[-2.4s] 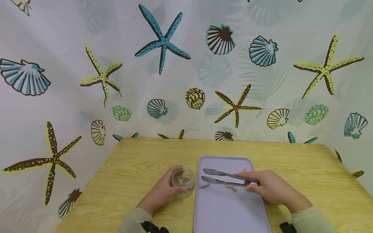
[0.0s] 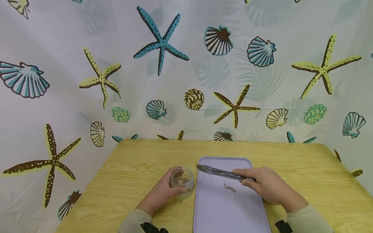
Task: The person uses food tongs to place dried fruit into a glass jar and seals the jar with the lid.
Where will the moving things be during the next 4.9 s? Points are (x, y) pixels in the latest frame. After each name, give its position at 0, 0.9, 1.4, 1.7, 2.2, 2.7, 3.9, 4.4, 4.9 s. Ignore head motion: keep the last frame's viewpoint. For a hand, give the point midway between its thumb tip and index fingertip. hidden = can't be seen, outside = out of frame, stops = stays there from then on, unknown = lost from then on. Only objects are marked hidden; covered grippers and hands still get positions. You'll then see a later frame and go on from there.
metal food tongs: (228, 175) (219, 174) (213, 174) (214, 174) (219, 175) (235, 177) (256, 190) (256, 189) (253, 187)
dried fruit strip: (202, 169) (190, 169) (185, 172) hidden hidden hidden hidden hidden hidden
right hand: (222, 171) (213, 170) (208, 170) (207, 170) (212, 171) (226, 173) (245, 184) stops

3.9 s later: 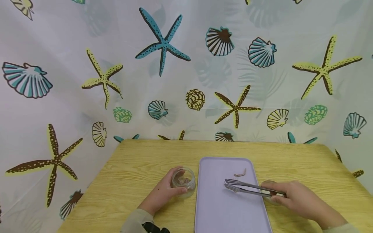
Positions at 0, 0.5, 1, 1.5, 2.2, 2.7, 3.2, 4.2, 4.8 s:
metal food tongs: (258, 190) (257, 189) (255, 187) (249, 183) (233, 175) (218, 171) (214, 171) (234, 172) (257, 175)
dried fruit strip: (231, 188) (230, 186) (229, 183) (224, 179) (208, 172) (193, 170) (188, 175) hidden hidden
right hand: (246, 184) (246, 184) (244, 182) (240, 179) (226, 171) (213, 167) (209, 167) (226, 169) (247, 171)

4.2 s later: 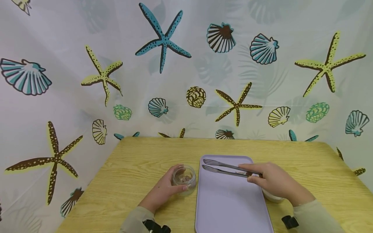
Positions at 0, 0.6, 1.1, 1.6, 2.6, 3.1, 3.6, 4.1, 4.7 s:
metal food tongs: (235, 170) (257, 173) (271, 174) (269, 174) (264, 170) (260, 169) (256, 169) (242, 167) (223, 166)
dried fruit strip: (241, 172) (241, 172) (241, 172) (241, 172) (240, 166) (235, 166) (230, 165) (215, 164) (196, 163)
right hand: (227, 167) (247, 169) (259, 171) (257, 170) (252, 167) (249, 166) (245, 166) (233, 165) (217, 163)

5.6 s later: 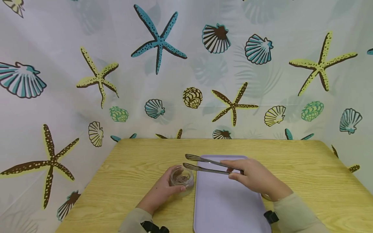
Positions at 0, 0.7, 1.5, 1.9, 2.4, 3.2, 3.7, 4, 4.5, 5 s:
metal food tongs: (216, 167) (243, 160) (288, 165) (291, 173) (292, 177) stops
round white jar lid: (266, 197) (266, 197) (266, 197) (266, 197) (266, 197) (270, 190) (269, 188) (268, 181) (255, 173) (235, 171)
right hand: (210, 164) (234, 159) (273, 162) (276, 170) (274, 172) (255, 179) (251, 180) (250, 173) (238, 164) (219, 163)

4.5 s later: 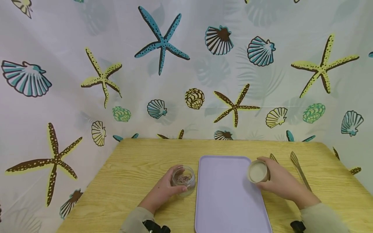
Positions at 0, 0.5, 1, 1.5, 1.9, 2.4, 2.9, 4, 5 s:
round white jar lid: (258, 172) (238, 170) (209, 171) (201, 170) (198, 171) (190, 173) (185, 176) stops
right hand: (239, 165) (221, 164) (196, 165) (188, 163) (184, 163) (178, 166) (175, 169) (176, 169) (173, 165)

